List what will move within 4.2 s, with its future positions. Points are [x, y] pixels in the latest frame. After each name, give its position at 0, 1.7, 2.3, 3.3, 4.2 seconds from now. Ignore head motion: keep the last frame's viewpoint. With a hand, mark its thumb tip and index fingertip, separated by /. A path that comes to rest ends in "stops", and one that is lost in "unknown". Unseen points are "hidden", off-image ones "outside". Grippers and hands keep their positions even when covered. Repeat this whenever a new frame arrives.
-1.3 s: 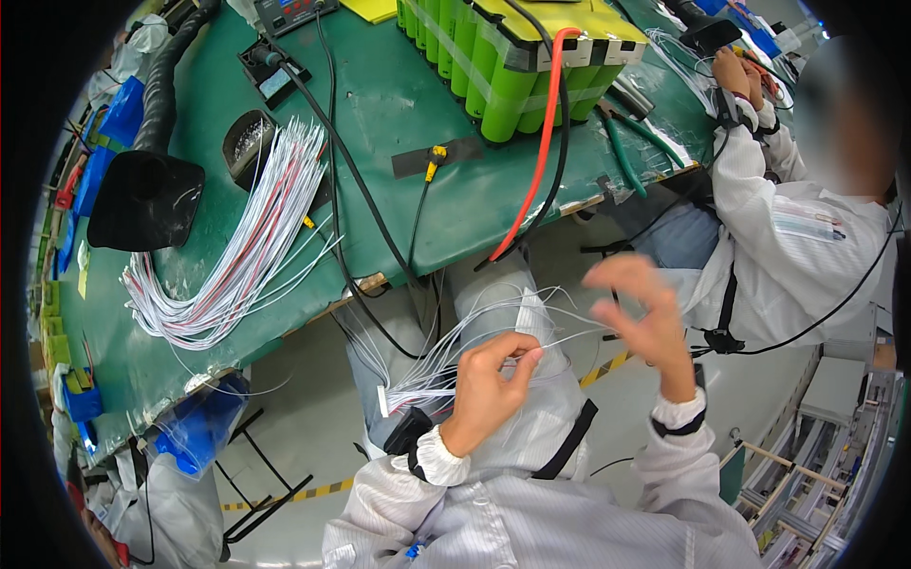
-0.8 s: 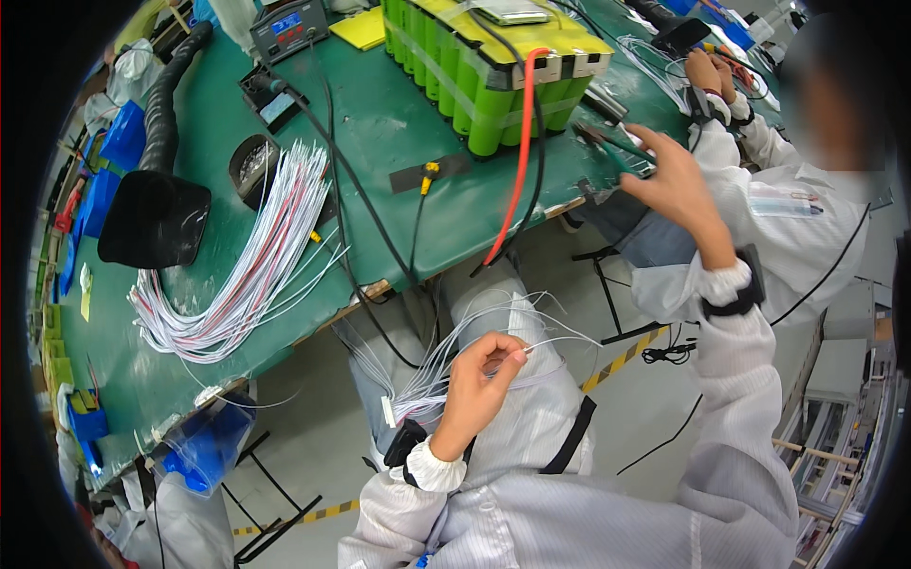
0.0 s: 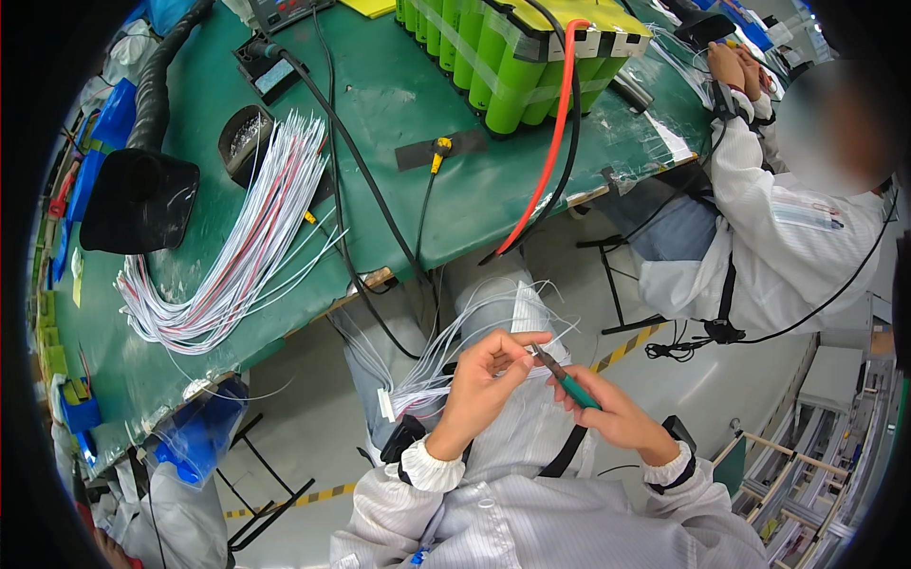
green-handled wire cutters: [565, 380] [568, 375] [561, 395] [630, 116] [621, 135]
white wire harness with connector: [434, 367] [427, 368] [431, 371] [436, 387] [425, 378]
left hand: [530, 357]/[527, 361] [514, 391]/[513, 397] [516, 399]/[517, 406] [292, 428]/[297, 427] [261, 383]/[263, 377]
right hand: [579, 417]/[552, 383] [534, 385]/[532, 372] [537, 402]/[530, 384] [614, 125]/[633, 103] [418, 417]/[418, 405]

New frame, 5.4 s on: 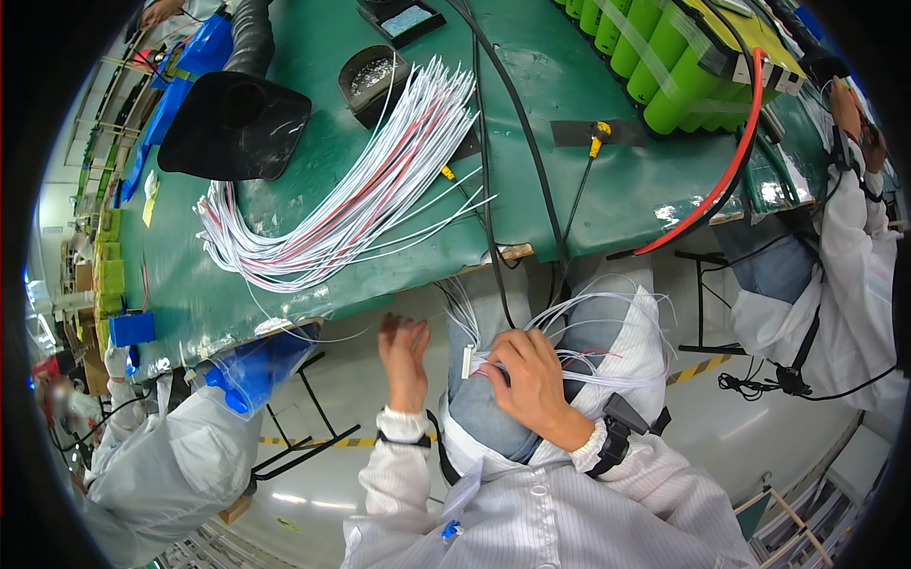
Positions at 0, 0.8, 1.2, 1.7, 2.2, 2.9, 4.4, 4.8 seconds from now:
left hand: [407, 325]/[401, 314] [468, 384]/[466, 348] [471, 385]/[464, 348] [474, 385]/[465, 347] [480, 383]/[470, 351] [487, 388]/[470, 353] [478, 389]/[475, 353] [479, 390]/[475, 355]
right hand: [489, 369]/[497, 361] [487, 372]/[486, 353] [489, 373]/[488, 353] [490, 370]/[486, 354] [508, 351]/[505, 342] [501, 363]/[494, 353] [508, 360]/[504, 354] [553, 353]/[537, 344]

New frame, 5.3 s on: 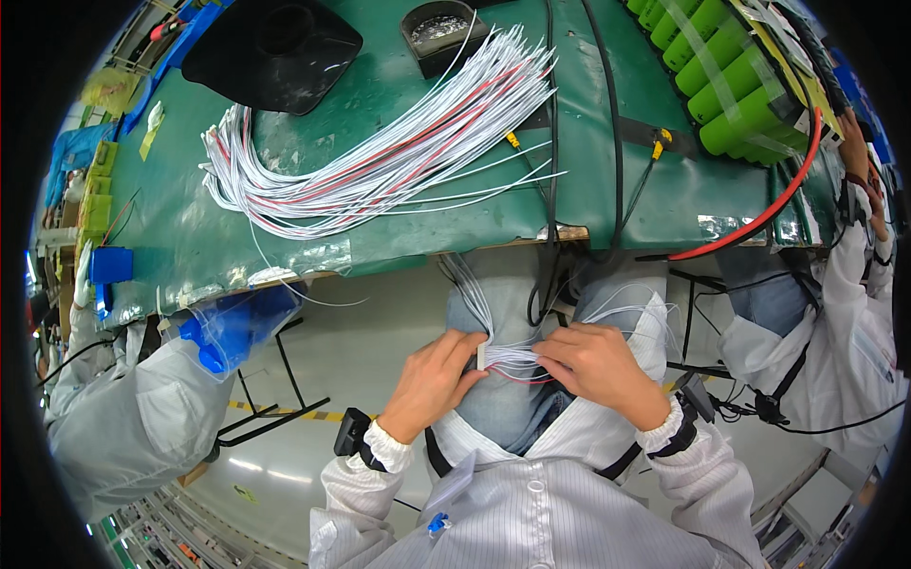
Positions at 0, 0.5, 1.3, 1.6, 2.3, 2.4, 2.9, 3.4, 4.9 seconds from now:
white wire harness with connector: [522, 357] [517, 359] [529, 356] [539, 352] [555, 354] [560, 352] [553, 352] [552, 352] [580, 348]
left hand: [483, 375]/[484, 339] [483, 376]/[484, 341] [481, 374]/[482, 338] [481, 374]/[482, 340] [480, 378]/[478, 340] [474, 378]/[472, 341] [481, 376]/[481, 339] [480, 377]/[483, 338] [694, 382]/[693, 364]
right hand: [550, 364]/[544, 352] [524, 357]/[535, 356] [538, 345]/[542, 337] [620, 340]/[617, 333] [691, 352]/[691, 345] [697, 351]/[698, 345] [708, 346]/[707, 340] [707, 343]/[706, 338] [705, 378]/[710, 367]

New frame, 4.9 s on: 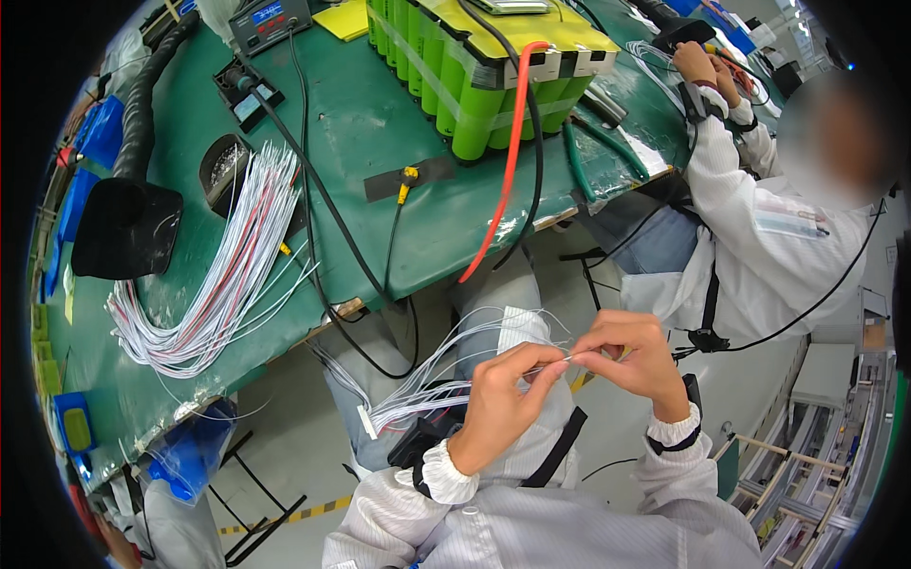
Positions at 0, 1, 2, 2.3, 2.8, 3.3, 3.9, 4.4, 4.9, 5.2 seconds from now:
green-handled wire cutters: [594, 147] [608, 391] [558, 393] [560, 393] [622, 313] [615, 156] [593, 168] stops
white wire harness with connector: [434, 387] [421, 388] [416, 393] [419, 392] [432, 394] [435, 393] [417, 404] stops
left hand: [564, 373]/[556, 358] [507, 365]/[506, 372] [514, 374]/[509, 381] [517, 376]/[514, 382] [346, 430]/[344, 428] [245, 428]/[251, 425] [245, 393]/[244, 384] [253, 403]/[252, 391] [365, 447]/[358, 422] [385, 446]/[371, 413]
right hand: [578, 364]/[579, 352] [607, 439]/[575, 397] [558, 418]/[539, 399] [554, 416]/[547, 404] [604, 336]/[605, 291] [608, 146]/[629, 132] [401, 439]/[397, 431] [391, 428]/[386, 422] [395, 428]/[392, 420] [396, 429]/[384, 412]

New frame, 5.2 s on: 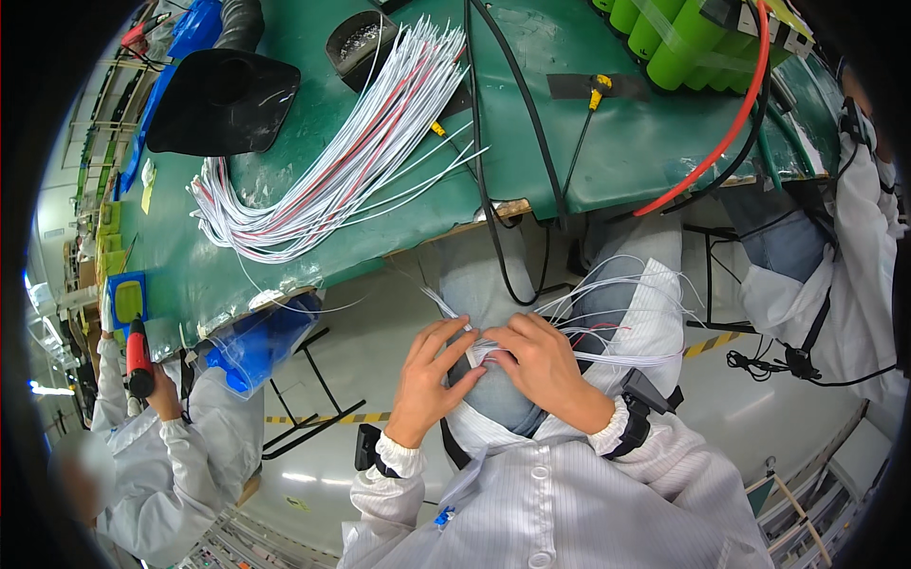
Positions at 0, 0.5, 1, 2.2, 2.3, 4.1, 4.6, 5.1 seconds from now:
white wire harness with connector: [524, 330] [523, 335] [522, 335] [516, 347] [515, 346] [517, 347] [522, 340] [528, 337]
right hand: [498, 358]/[492, 336] [500, 355]/[495, 337] [501, 350]/[496, 338] [512, 329]/[517, 324] [512, 330]/[517, 325] [527, 335]/[527, 330] [536, 324]/[534, 318] [605, 351]/[606, 345]

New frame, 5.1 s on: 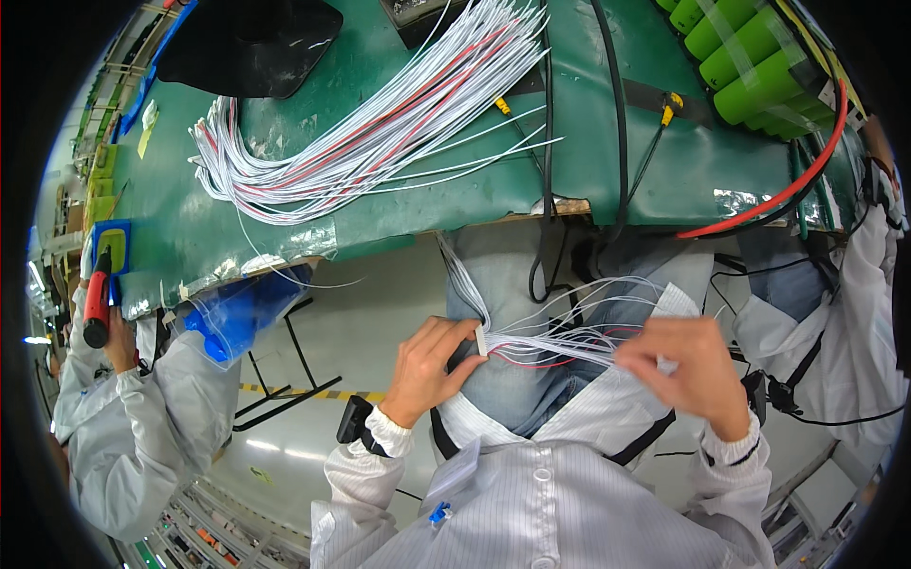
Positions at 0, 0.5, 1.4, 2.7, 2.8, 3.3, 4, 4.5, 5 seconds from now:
green-handled wire cutters: [814, 196] [814, 196] [814, 196] [814, 196] [814, 196] [796, 381] [702, 398] [722, 381] [826, 196]
white wire harness with connector: [542, 340] [543, 342] [580, 338] [577, 341] [571, 345] [563, 344] [561, 343] [555, 336] [553, 334]
left hand: [479, 358]/[478, 326] [481, 361]/[483, 326] [476, 358]/[476, 324] [679, 348]/[681, 343] [676, 347]/[673, 340] [669, 344]/[668, 344] [667, 371]/[666, 370] [654, 367]/[655, 364] [301, 309]/[307, 313]
right hand: [623, 365]/[626, 359] [600, 248]/[606, 242] [746, 311]/[753, 304] [810, 222]/[835, 190] [790, 205]/[822, 173] [762, 403]/[767, 357] [685, 423]/[684, 387] [685, 401]/[696, 378] [803, 192]/[825, 179]

